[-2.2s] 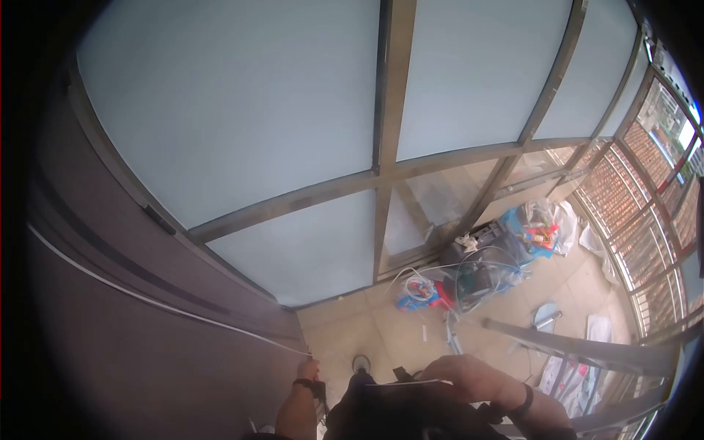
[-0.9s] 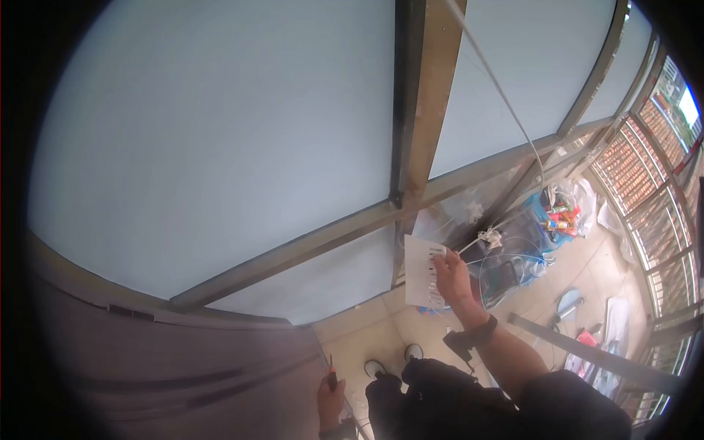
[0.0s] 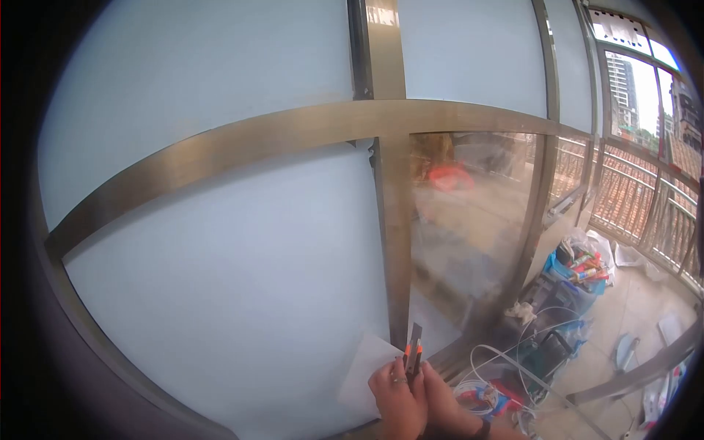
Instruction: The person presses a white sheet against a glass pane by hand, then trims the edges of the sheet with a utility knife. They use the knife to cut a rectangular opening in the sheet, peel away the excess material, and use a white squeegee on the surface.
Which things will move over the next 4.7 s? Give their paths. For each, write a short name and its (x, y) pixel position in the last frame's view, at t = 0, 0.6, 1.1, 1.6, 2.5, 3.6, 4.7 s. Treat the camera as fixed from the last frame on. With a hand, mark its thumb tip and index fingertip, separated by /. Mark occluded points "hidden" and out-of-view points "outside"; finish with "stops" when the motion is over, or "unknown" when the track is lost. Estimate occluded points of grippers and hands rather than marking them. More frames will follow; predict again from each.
white plastic squeegee: (368, 374) (371, 366) (310, 248) (325, 208) (317, 191) (311, 193) (324, 231)
black and orange utility knife: (412, 359) (415, 386) (407, 380) (395, 371) (365, 218) (365, 209) (370, 279)
left hand: (417, 376)/(398, 357) (387, 396)/(372, 376) (303, 258)/(286, 248) (324, 217)/(305, 201) (321, 213)/(303, 199) (319, 211)/(295, 197) (328, 247)/(304, 234)
right hand: (411, 368)/(397, 365) (397, 387)/(382, 382) (414, 376)/(396, 367) (395, 378)/(386, 350) (351, 242)/(373, 209) (355, 228)/(378, 200) (361, 297)/(380, 269)

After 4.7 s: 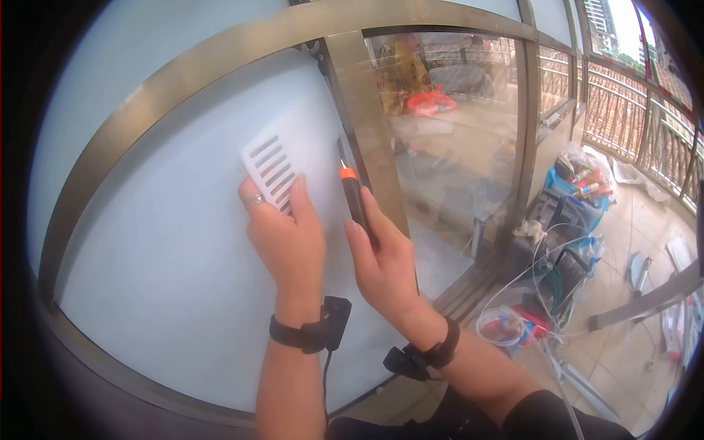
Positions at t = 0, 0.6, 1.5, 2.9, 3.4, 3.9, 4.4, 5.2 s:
white plastic squeegee: (288, 159) (332, 232) (375, 301) (391, 327) (385, 319) (385, 321) (390, 329) (384, 319)
black and orange utility knife: (355, 206) (380, 264) (399, 314) (411, 339) (404, 320) (404, 324) (407, 337) (402, 321)
left hand: (295, 176)/(267, 170) (334, 249)/(315, 252) (373, 311)/(361, 315) (387, 335)/(387, 333) (383, 326)/(383, 326) (383, 328)/(383, 328) (387, 335)/(387, 334) (384, 327)/(383, 327)
right hand: (349, 229)/(365, 192) (374, 282)/(385, 252) (396, 326)/(403, 306) (408, 349)/(413, 330) (401, 332)/(407, 312) (399, 336)/(406, 320) (406, 346)/(410, 331) (400, 333)/(405, 316)

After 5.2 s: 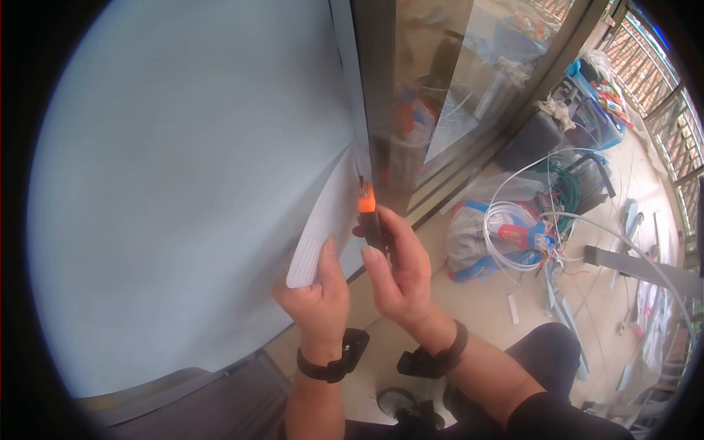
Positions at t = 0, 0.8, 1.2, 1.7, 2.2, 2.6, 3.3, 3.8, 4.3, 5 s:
white plastic squeegee: (326, 218) (325, 217) (328, 221) (350, 236) (342, 254) (355, 250) (356, 259) (361, 258) stops
black and orange utility knife: (371, 222) (371, 231) (375, 243) (377, 247) (377, 260) (394, 287) (408, 287) (403, 286) (390, 288) (387, 268)
left hand: (326, 238)/(324, 237) (324, 236)/(323, 236) (326, 239)/(324, 238) (343, 251)/(342, 249) (336, 270)/(336, 265) (353, 259)/(351, 255) (356, 260)/(357, 257) (359, 263)/(360, 261) stops
right hand: (366, 252)/(378, 210) (369, 256)/(377, 220) (373, 260)/(382, 231) (372, 264)/(382, 238) (374, 275)/(381, 251) (390, 300)/(398, 280) (403, 298)/(411, 280) (400, 296)/(408, 280) (385, 289)/(392, 280) (378, 279)/(392, 274)

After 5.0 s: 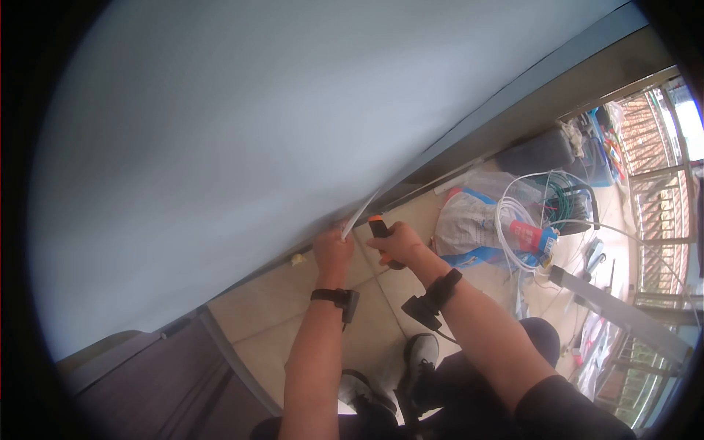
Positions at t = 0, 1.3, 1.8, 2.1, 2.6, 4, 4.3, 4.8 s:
black and orange utility knife: (383, 234) (378, 215) (377, 228) (413, 264) (425, 252) (397, 259) (411, 264) (423, 241)
right hand: (371, 245)/(384, 242) (380, 222)/(383, 217) (388, 230)/(389, 224) (425, 265)/(418, 262) (418, 267)/(420, 267) (406, 285)/(396, 257) (410, 265)/(418, 253) (416, 241)/(430, 215)

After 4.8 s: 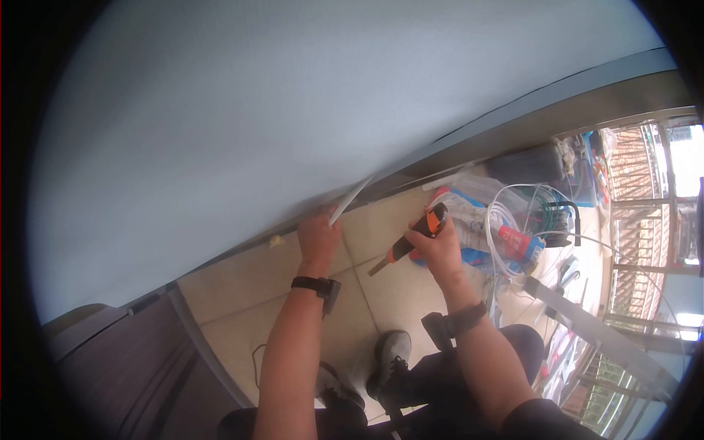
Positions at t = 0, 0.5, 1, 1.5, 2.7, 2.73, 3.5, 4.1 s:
black and orange utility knife: (416, 234) (385, 209) (373, 204) (374, 205) (373, 203) (373, 202) (394, 205) (405, 203)
left hand: (334, 215)/(334, 208) (334, 216)/(334, 210) (335, 217)/(336, 209) (336, 221)/(335, 209) (332, 217)/(333, 206) (332, 217)/(333, 206) (334, 221)/(336, 210) (341, 211)/(347, 198)
right hand: (409, 233)/(425, 209) (375, 219)/(383, 196) (360, 212)/(371, 190) (361, 213)/(371, 190) (360, 215)/(367, 190) (360, 214)/(367, 190) (385, 220)/(393, 184) (393, 220)/(401, 186)

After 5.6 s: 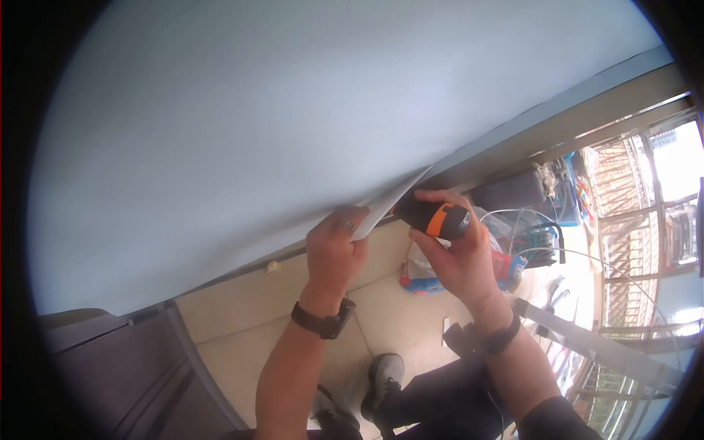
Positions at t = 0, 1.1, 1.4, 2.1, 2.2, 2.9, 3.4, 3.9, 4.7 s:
white plastic squeegee: (387, 203) (383, 205) (383, 249) (448, 282) (453, 278) (459, 266) (573, 290) (343, 321) hidden
black and orange utility knife: (429, 216) (493, 211) (499, 271) (496, 241) (501, 241) (503, 232) (606, 252) (605, 263) hidden
left hand: (363, 217)/(364, 213) (363, 215)/(361, 212) (368, 259)/(358, 243) unknown
right hand: (419, 234)/(429, 195) (479, 237)/(498, 183) (488, 276)/(487, 248) (485, 257)/(480, 242) (491, 255)/(485, 240) (492, 246)/(488, 229) (599, 266)/(594, 242) (613, 233)/(595, 224) unknown

